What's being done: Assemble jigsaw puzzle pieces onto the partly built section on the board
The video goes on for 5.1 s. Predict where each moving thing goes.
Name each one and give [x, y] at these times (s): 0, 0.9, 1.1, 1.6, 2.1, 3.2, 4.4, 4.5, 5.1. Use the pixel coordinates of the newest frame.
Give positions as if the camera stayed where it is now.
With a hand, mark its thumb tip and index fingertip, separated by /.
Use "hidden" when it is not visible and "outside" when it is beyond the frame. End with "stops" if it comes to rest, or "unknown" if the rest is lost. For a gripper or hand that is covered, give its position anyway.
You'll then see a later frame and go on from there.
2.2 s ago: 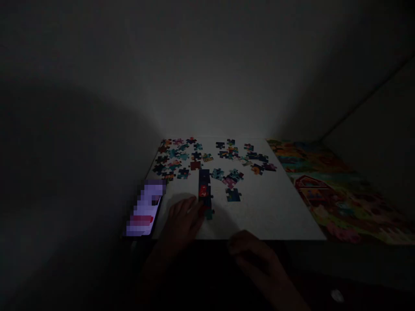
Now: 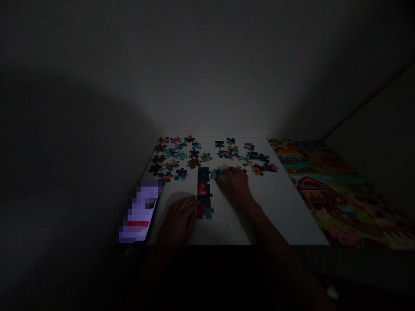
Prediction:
teal leaf-patterned corner puzzle piece: [217, 175] [208, 221] [206, 226] [204, 230] [205, 233] [213, 223] stops
dark blue puzzle piece: [237, 197] [237, 197] [237, 197] [237, 197] [237, 197] [237, 197] [245, 185] [245, 187] [242, 192]
left hand: [193, 211]/[200, 203] [195, 213]/[201, 203] [197, 213]/[201, 204] [199, 215]/[201, 204] [198, 217]/[203, 206] [197, 214]/[207, 205] [208, 222]/[216, 205] [208, 222]/[216, 207] [211, 223]/[215, 211]
right hand: [218, 181]/[222, 172] [215, 221]/[211, 214] [214, 225]/[208, 220] [207, 235]/[207, 221] [209, 235]/[207, 223] [237, 213]/[235, 200] [249, 198]/[245, 186] [247, 198]/[243, 189] [246, 203]/[242, 198]

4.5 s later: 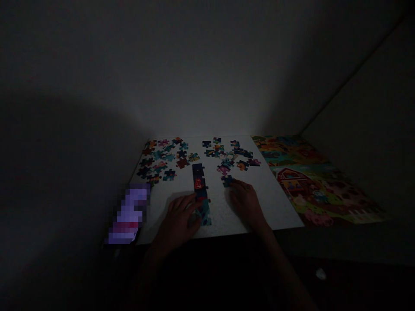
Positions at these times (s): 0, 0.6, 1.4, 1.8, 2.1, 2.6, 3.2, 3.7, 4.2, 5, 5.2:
teal and maroon edge puzzle piece: [227, 162] [227, 162] [227, 162] [226, 163] [227, 162] [213, 211] [210, 215] [210, 215] [209, 215] [213, 215] [213, 215]
dark blue puzzle piece: [228, 181] [226, 187] [216, 184] stops
left hand: [196, 218]/[203, 203] [199, 219]/[203, 206] [198, 217]/[203, 201] [197, 216]/[201, 202] [197, 216]/[200, 203] [201, 223]/[203, 209] stops
right hand: [232, 192]/[229, 184] [231, 197]/[228, 193] [223, 194]/[219, 187] [227, 165]/[231, 161] [228, 166]/[234, 163] [218, 211]/[215, 206] [214, 211]/[211, 208] [215, 212]/[210, 211] [215, 212]/[210, 211] [234, 204]/[232, 204] [233, 205]/[231, 204]

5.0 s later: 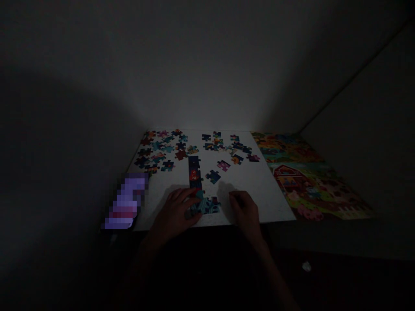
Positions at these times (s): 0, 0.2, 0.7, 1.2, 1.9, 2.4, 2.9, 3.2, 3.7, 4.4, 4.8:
orange and teal edge puzzle piece: [218, 141] [218, 141] [218, 141] [218, 141] [218, 141] [218, 141] [219, 141] [231, 149] [225, 200] [224, 204] [225, 205]
right hand: [231, 196]/[229, 196] [230, 197]/[228, 196] [224, 198]/[221, 192] [216, 181]/[215, 184] [239, 147]/[237, 150] [231, 143]/[229, 140] [218, 144]/[223, 142] [228, 153]/[229, 146] [224, 203]/[223, 193] [226, 204]/[222, 197] [244, 203]/[238, 198]

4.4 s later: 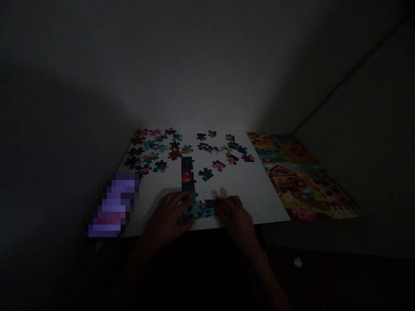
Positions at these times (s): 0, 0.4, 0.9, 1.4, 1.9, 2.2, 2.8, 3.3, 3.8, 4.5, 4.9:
yellow and green puzzle piece: [187, 149] [187, 149] [187, 149] [187, 149] [187, 149] [187, 149] [187, 149] [187, 149] [191, 148] [232, 201] [233, 199]
right hand: [221, 207]/[217, 199] [239, 205]/[233, 200] [236, 202]/[230, 201] [217, 175]/[213, 177] [212, 175]/[206, 172] [207, 175]/[204, 178] [210, 178]/[202, 177] [196, 151]/[194, 147] [190, 151]/[193, 146] [236, 199]/[233, 192] [235, 197]/[229, 194]

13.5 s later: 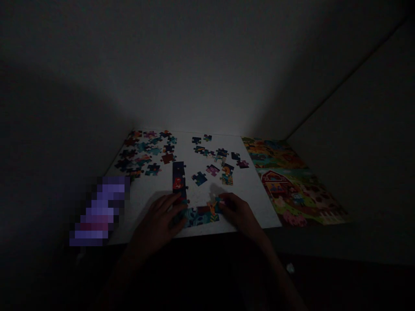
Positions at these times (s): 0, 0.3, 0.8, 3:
pink and teal puzzle piece: [221, 203] [224, 208] [224, 213] hidden

